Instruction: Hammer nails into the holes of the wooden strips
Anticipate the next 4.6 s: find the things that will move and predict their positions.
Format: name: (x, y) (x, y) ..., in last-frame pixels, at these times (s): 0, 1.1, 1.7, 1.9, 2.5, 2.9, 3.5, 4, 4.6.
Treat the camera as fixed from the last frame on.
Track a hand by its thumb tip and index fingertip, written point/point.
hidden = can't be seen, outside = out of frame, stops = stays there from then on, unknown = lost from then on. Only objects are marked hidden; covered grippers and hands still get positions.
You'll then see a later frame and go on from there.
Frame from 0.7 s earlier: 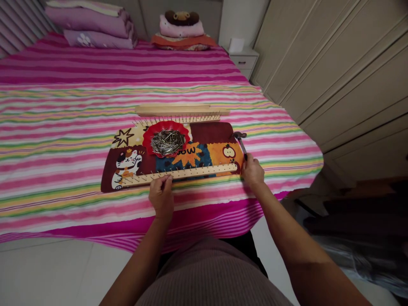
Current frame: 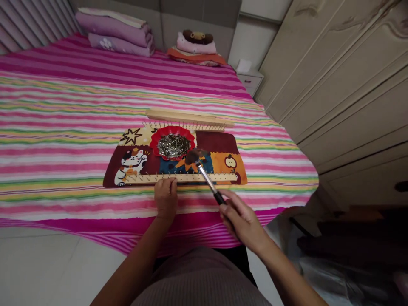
claw hammer with black grip: (208, 180) hidden (245, 163) stops
small steel nail: hidden hidden hidden hidden hidden (162, 145) (171, 181) (170, 178) (178, 180)
left hand: (175, 180)/(176, 181) (175, 180)/(176, 180) (155, 152)/(156, 152) (160, 148)/(158, 152) (161, 150)/(163, 152) (157, 146)/(159, 146) (165, 187)/(164, 183) (169, 181)/(166, 178) (178, 182)/(176, 181)

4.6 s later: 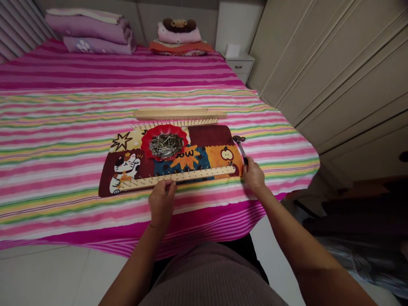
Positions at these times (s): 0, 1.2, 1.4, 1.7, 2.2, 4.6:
claw hammer with black grip: (242, 152) (244, 152) (238, 156) (200, 192) (195, 191) (228, 156)
wooden strip with holes and nails: (178, 177) (176, 177) (177, 177) (177, 178) (176, 178) (164, 182)
left hand: (174, 183)/(172, 182) (175, 179)/(177, 180) (176, 179)/(178, 180) (177, 179)/(179, 181) (177, 180)/(179, 183) (100, 199)/(94, 195)
right hand: (245, 165)/(246, 158) (248, 165)/(248, 158) (241, 182)/(238, 170) (214, 210)/(207, 197) (212, 214)/(202, 200) (230, 173)/(230, 163)

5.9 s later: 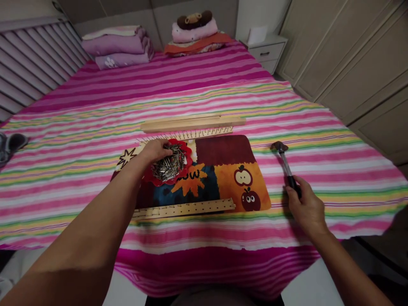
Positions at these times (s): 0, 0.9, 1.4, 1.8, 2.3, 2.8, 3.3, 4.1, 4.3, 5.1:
left hand: (171, 153)/(170, 147) (165, 178)/(166, 166) (171, 177)/(170, 168) (171, 176)/(172, 171) (167, 175)/(173, 170) (163, 167)/(169, 160) (154, 178)/(157, 175) (158, 180)/(158, 181) (157, 179)/(154, 181) (154, 170)/(155, 169)

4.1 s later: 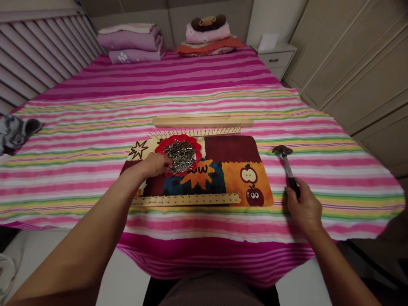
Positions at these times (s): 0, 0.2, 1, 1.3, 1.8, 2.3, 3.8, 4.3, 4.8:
claw hammer with black grip: (288, 167) (288, 167) (287, 168) (286, 168) (287, 169) (287, 169) (284, 182) (196, 235) (193, 231)
small steel nail: hidden hidden hidden hidden (168, 156) (161, 203) (176, 201) stops
left hand: (168, 171)/(167, 172) (167, 170)/(164, 172) (165, 161)/(165, 160) (168, 164)/(170, 163) (171, 157)/(168, 158) (161, 205)/(156, 204) (174, 203)/(176, 202) stops
right hand: (288, 187)/(291, 178) (287, 187)/(291, 178) (287, 187)/(291, 178) (287, 187)/(289, 177) (287, 187)/(289, 177) (288, 188)/(290, 178) (284, 211)/(286, 196) (212, 271)/(206, 243) (207, 266)/(202, 239)

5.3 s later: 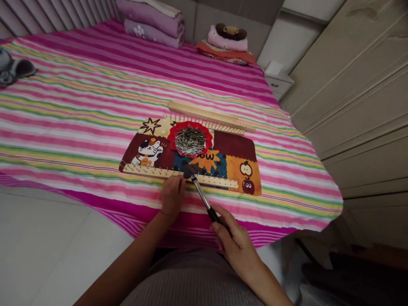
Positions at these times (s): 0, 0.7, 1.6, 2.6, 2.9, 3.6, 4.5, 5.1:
claw hammer with black grip: (203, 197) (203, 196) hidden (259, 166) stops
small steel nail: hidden hidden hidden hidden hidden (183, 135) (189, 177) (190, 177)
left hand: (184, 179)/(184, 179) (184, 179)/(185, 180) (184, 179)/(185, 178) (180, 145)/(182, 146) (181, 147)/(183, 148) (183, 137)/(179, 136) (189, 178)/(185, 177) (190, 177)/(188, 178)

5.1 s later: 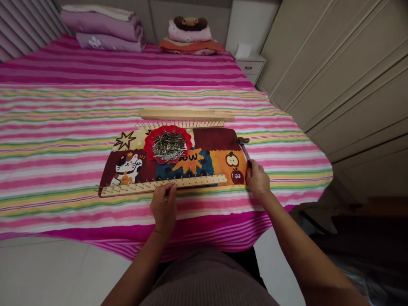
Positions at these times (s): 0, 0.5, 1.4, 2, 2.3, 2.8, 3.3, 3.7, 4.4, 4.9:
claw hammer with black grip: (246, 154) (234, 166) (197, 203) (236, 158) (246, 153) stops
wooden strip with holes and nails: (166, 184) (162, 185) (162, 186) (163, 186) (162, 186) (163, 180) (165, 176) (165, 182) (171, 183) (169, 180)
left hand: (174, 186)/(173, 186) (174, 186)/(176, 185) (175, 187)/(177, 186) (174, 187)/(176, 186) (174, 186)/(176, 186) (157, 162)/(158, 164) (159, 171)/(159, 174) (158, 187)/(158, 189) (110, 197)/(94, 192) (114, 191)/(111, 181)

